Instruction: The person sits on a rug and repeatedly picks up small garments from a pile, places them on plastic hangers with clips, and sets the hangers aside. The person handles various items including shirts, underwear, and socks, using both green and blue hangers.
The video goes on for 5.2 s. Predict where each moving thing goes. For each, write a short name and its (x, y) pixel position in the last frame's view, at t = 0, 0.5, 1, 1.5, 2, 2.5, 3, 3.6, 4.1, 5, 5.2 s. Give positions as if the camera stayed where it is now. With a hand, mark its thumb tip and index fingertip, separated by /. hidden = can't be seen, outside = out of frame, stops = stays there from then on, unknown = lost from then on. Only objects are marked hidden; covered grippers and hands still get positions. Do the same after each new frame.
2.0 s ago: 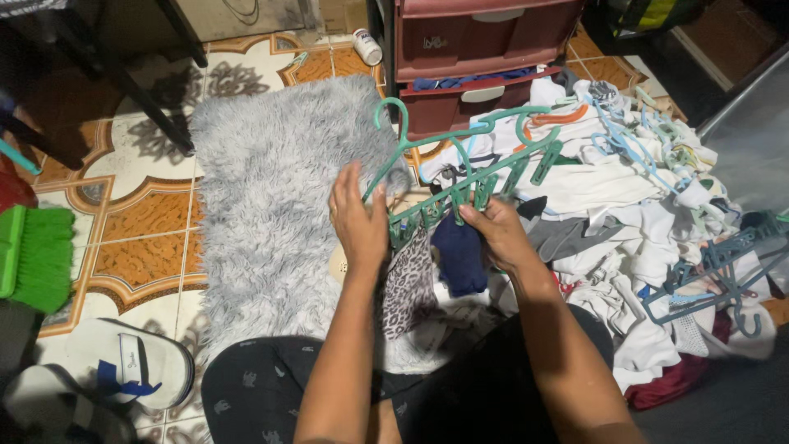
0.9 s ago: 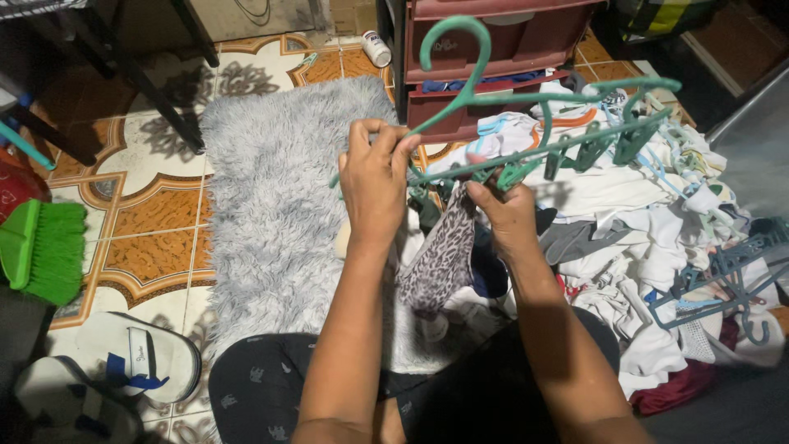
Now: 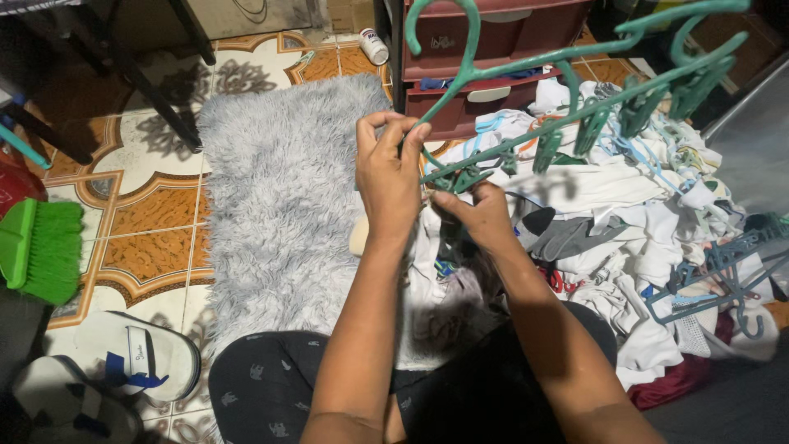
green clip hanger: (542, 105) (551, 82) (542, 69) (526, 76) (512, 83) (479, 97) (458, 107) (467, 111) (442, 108) (442, 112) (444, 100)
beige bra: (359, 237) (368, 233) (422, 252) (425, 247) (421, 250) (417, 262) (416, 266) (413, 271) (406, 256) (424, 265) (363, 277)
white underwear: (424, 253) (430, 251) (439, 248) (445, 252) (444, 247) (448, 260) (446, 261) (437, 279) (481, 253) stops
left hand: (424, 127)/(418, 128) (432, 119)/(428, 121) (436, 117)/(431, 118) (436, 114)/(429, 113) (430, 115)/(424, 113) (402, 116)/(404, 121) (400, 128)/(401, 135) (392, 130)/(388, 141) (380, 109)/(384, 124) (398, 111)/(413, 116) (386, 105)/(405, 106)
right hand: (438, 197)/(441, 178) (458, 182)/(452, 172) (445, 186)/(442, 179) (446, 188)/(445, 180) (447, 191)/(448, 178) (433, 212)/(435, 189) (441, 231)/(440, 217) (441, 255)/(440, 255) (442, 225)/(457, 192) (444, 205)/(449, 198) (446, 196)/(454, 178)

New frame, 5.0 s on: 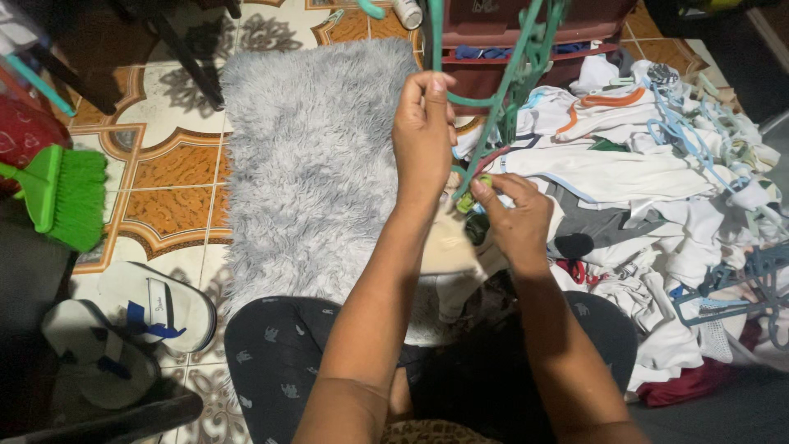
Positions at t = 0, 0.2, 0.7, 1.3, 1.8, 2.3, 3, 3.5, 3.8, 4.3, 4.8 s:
green clip hanger: (487, 80) (490, 67) (215, 133) (178, 173) (182, 165) (197, 197) stops
light blue hanger: (684, 133) (684, 133) (684, 133) (684, 133) (684, 133) (684, 133) (684, 133) (684, 133) (717, 142) (588, 112) (451, 143)
beige bra: (446, 244) (383, 251) (390, 235) (390, 235) (390, 235) (390, 235) (390, 235) (390, 235) (390, 235) (390, 235) hidden
white underwear: (475, 274) (475, 274) (475, 274) (475, 274) (475, 274) (475, 274) (481, 251) hidden hidden hidden hidden
navy striped white garment: hidden hidden hidden hidden hidden hidden hidden hidden hidden (683, 123) (571, 217)
left hand: (438, 77)/(453, 85) (427, 69)/(447, 73) (192, 168)/(207, 171) (163, 206)/(176, 212) (174, 203)/(161, 202) (405, 251)/(398, 230) (463, 257)/(466, 228) (537, 271)/(544, 220) (612, 234)/(607, 189) (532, 152)/(532, 116) (424, 167)/(432, 137)
right hand: (476, 183)/(481, 177) (479, 174)/(489, 155) (432, 228)/(430, 212) (384, 237)/(383, 227) (313, 254)/(302, 238) (453, 205)/(461, 188) (468, 249)/(474, 221) (676, 192)/(717, 166) (699, 180)/(715, 179) (538, 221)/(539, 200) (600, 139)/(606, 100)

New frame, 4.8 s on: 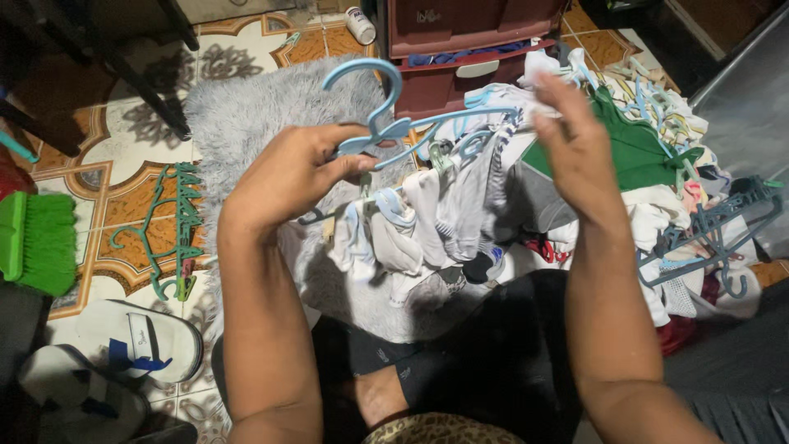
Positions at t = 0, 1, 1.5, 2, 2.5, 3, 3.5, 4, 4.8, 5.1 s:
light blue hanger: (394, 138) (408, 140) (424, 160) (429, 147) (439, 152) (431, 166) (425, 148) (438, 153) (457, 139) (451, 158)
navy striped white garment: (481, 185) (478, 215) (468, 242) stops
white garment with orange trim: (429, 210) (429, 204) (430, 224) (434, 218) (436, 228) (437, 242) (445, 205) (431, 285) stops
white garment with blue trim: (394, 232) (396, 229) (400, 238) (403, 235) (408, 239) (406, 250) (402, 237) (401, 242) (401, 252) (406, 241)
pale green clothespin: hidden (531, 134) (522, 130) (509, 134) (522, 151) (514, 164) hidden hidden hidden hidden
pale green clothespin: (441, 160) (444, 164) (451, 184) (456, 174) (464, 183) (466, 200) (517, 169) (513, 136) hidden hidden
left hand: (372, 163)/(379, 135) (389, 152)/(386, 140) (405, 171)/(407, 158) (412, 158)/(409, 142) (421, 163)/(419, 144) (422, 171)/(426, 165) (411, 154)/(404, 144) (423, 157)/(418, 148) (436, 145)/(433, 140) (432, 158)/(426, 157)
right hand: (532, 122)/(533, 86) (530, 139)/(544, 136) (524, 129)/(530, 119) (491, 173)/(492, 163) (458, 197)/(465, 163) (454, 212)/(455, 191) (505, 176)/(513, 164) (494, 153)/(526, 114) (430, 225)/(432, 202) (488, 165)/(502, 160)

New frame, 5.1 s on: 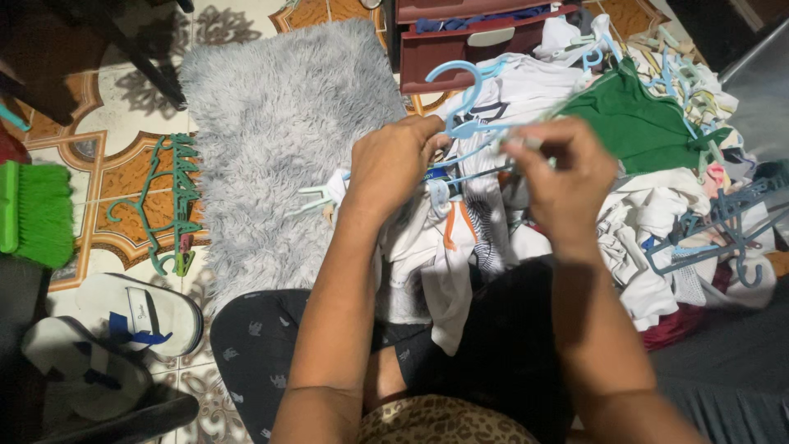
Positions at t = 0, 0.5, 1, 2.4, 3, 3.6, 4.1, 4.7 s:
light blue hanger: (466, 138) (472, 133) (441, 70) (448, 116) (455, 177) (441, 176) (295, 137) (155, 168)
white garment with blue trim: (417, 228) (422, 223) (444, 204) (428, 196) stops
left hand: (446, 139)/(439, 137) (453, 140)/(456, 137) (415, 81)/(434, 81) (405, 129)/(402, 123) (424, 177)/(437, 164) (410, 179)/(427, 160) (243, 179)/(226, 143) (150, 212)/(128, 211)
right hand: (506, 147)/(521, 142) (503, 124)/(532, 91) (493, 176)/(507, 165) (470, 195)/(470, 189) (496, 193)/(496, 183) (472, 181)/(466, 173) (361, 213)/(358, 191) (274, 309)/(264, 285)

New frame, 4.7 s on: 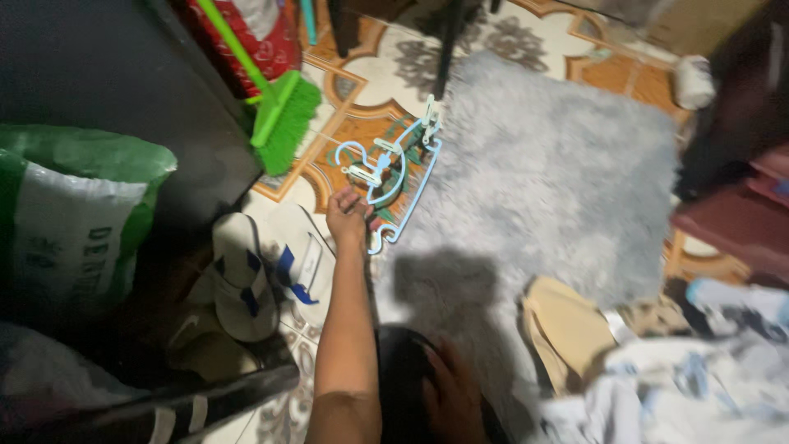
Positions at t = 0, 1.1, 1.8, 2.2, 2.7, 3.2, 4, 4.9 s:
light blue hanger: (392, 170) (398, 217) stops
light blue hanger: outside outside outside outside outside outside (736, 376) outside
left hand: (365, 204)/(350, 192) (611, 408)/(623, 384) (669, 395)/(648, 343) outside outside outside (772, 437)/(754, 400) outside
right hand: (425, 382)/(430, 351) outside outside outside outside outside outside outside

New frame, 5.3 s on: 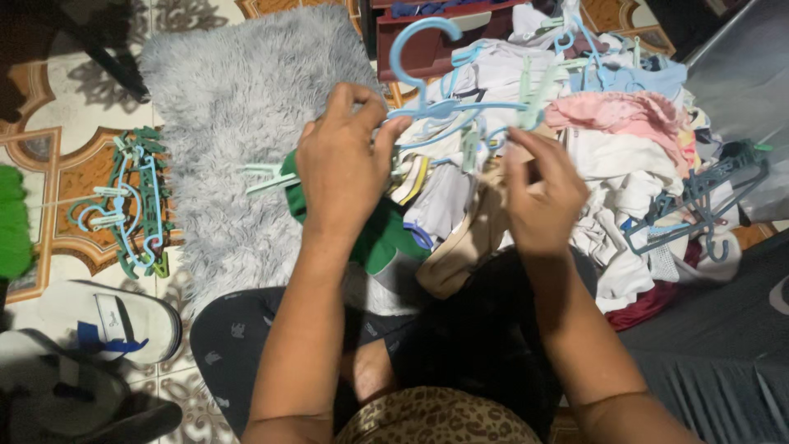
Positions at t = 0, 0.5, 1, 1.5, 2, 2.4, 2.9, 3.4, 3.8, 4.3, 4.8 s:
light blue hanger: (440, 116) (452, 124) (437, 109) (462, 117) (481, 107) (468, 113) (467, 131) (454, 131) (470, 102) (408, 96) (372, 87)
green and gray underwear: (380, 241) (386, 239) (378, 239) (382, 239) (387, 245) (383, 236) (389, 226) (387, 227) (383, 227) (401, 220) (404, 204)
yellow striped white underwear: (413, 176) (420, 183) (404, 194) (413, 196) (419, 215) (416, 219) (426, 222) (430, 211) stops
pale gray underwear with blue trim: (440, 206) (443, 212) (442, 211) (424, 232) (424, 232) hidden hidden hidden hidden hidden hidden
pale green clothespin: (534, 96) (533, 121) (533, 143) (551, 136) (571, 128) (556, 112) (556, 110) (556, 107) (557, 105) hidden hidden
pale green clothespin: (470, 150) (477, 155) (511, 188) (491, 163) hidden hidden hidden hidden hidden hidden hidden
left hand: (407, 123)/(386, 122) (418, 127)/(397, 122) (397, 116)/(379, 117) (423, 122)/(404, 123) (441, 120)/(428, 123) (429, 138)/(426, 143) (433, 148)/(433, 151) (423, 151)/(422, 156) (428, 127)/(429, 134) (402, 106)/(412, 116) (396, 108)/(392, 112)
right hand: (511, 136)/(520, 113) (466, 167)/(482, 136) (526, 181)/(521, 181) (490, 160)/(488, 152) (441, 182)/(454, 148) (446, 186)/(453, 164) (441, 202)/(448, 182) (499, 165)/(495, 152) (502, 142)/(506, 126) (426, 214)/(427, 186) (482, 174)/(487, 160)

